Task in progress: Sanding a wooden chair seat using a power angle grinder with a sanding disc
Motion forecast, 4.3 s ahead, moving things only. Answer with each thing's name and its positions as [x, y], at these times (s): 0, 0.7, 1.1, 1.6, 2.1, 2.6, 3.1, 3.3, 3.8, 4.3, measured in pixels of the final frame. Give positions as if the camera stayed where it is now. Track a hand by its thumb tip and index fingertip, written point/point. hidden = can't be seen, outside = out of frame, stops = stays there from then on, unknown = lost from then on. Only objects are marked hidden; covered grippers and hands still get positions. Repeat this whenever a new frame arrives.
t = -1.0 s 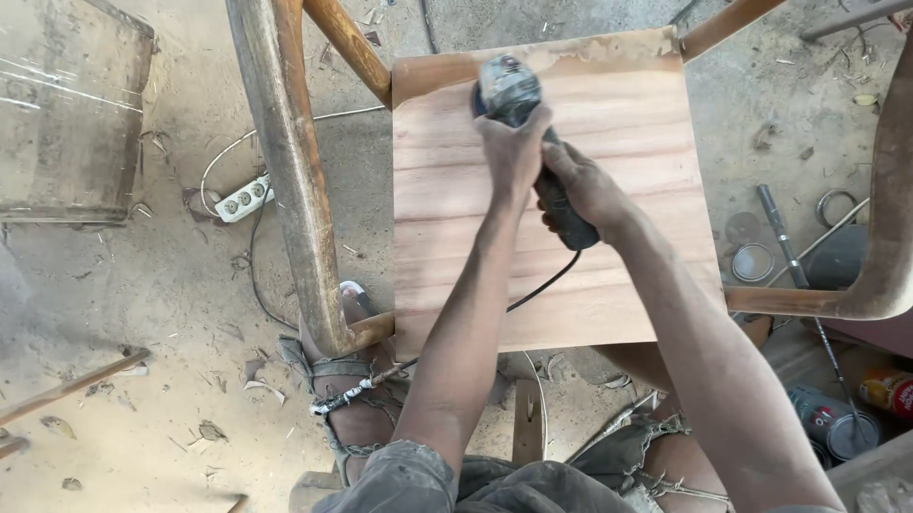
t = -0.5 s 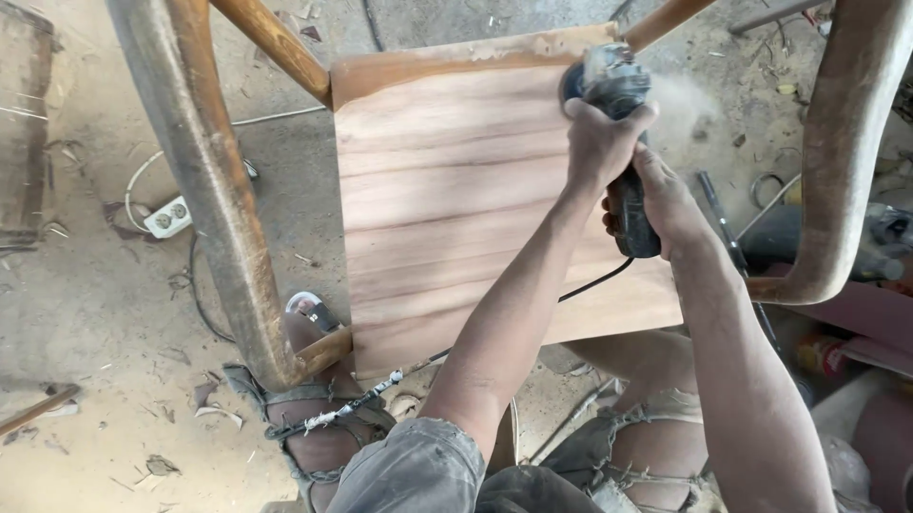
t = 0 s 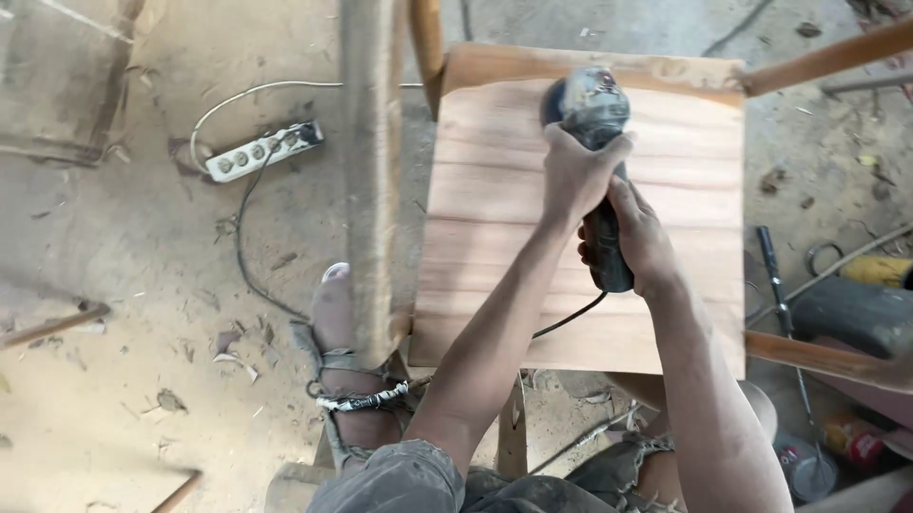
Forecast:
dark angle grinder with sanding disc: [599, 175] [499, 167] [503, 157] [588, 151] [712, 161] [606, 135] [536, 121] [528, 121] [552, 126] [649, 138]
left hand: [645, 141]/[586, 135] [524, 122]/[470, 122] [527, 110]/[474, 113] [609, 110]/[563, 109] [752, 126]/[696, 121] [635, 97]/[589, 95] [555, 85]/[513, 80] [547, 82]/[509, 75] [569, 84]/[528, 89] [675, 100]/[629, 100]
right hand: [610, 174]/[593, 186] [506, 162]/[498, 166] [513, 153]/[501, 164] [601, 149]/[580, 169] [740, 159]/[692, 190] [625, 133]/[590, 161] [546, 123]/[523, 150] [539, 124]/[516, 153] [563, 123]/[540, 148] [661, 135]/[633, 152]

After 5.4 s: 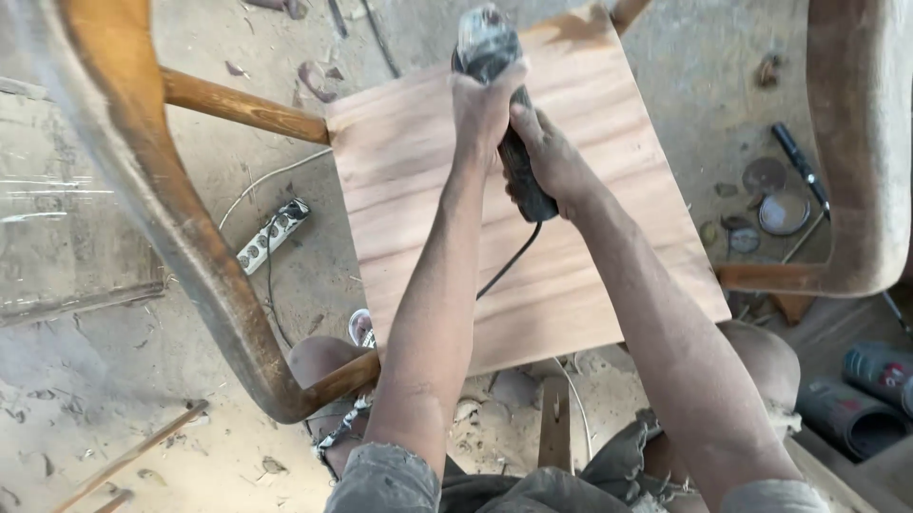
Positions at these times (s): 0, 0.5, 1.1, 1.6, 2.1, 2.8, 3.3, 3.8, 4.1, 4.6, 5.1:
dark angle grinder with sanding disc: [509, 111] [567, 107] [570, 107] [546, 126] [416, 161] [560, 131] [570, 98] [575, 124] [480, 146] [396, 162] [398, 160]
left hand: [518, 71]/[514, 89] [592, 57]/[579, 76] [594, 61]/[582, 84] [572, 88]/[554, 96] [442, 118]/[410, 125] [587, 88]/[577, 107] [601, 48]/[581, 71] [591, 78]/[587, 94] [481, 101]/[464, 113] [383, 120]/[372, 134] [383, 122]/[370, 134]
right hand: [520, 114]/[503, 126] [583, 102]/[559, 113] [581, 108]/[559, 111] [560, 131]/[537, 143] [413, 163]/[414, 164] [569, 141]/[553, 142] [591, 98]/[565, 106] [585, 126]/[569, 138] [489, 147]/[483, 163] [397, 166]/[399, 173] [401, 163]/[406, 175]

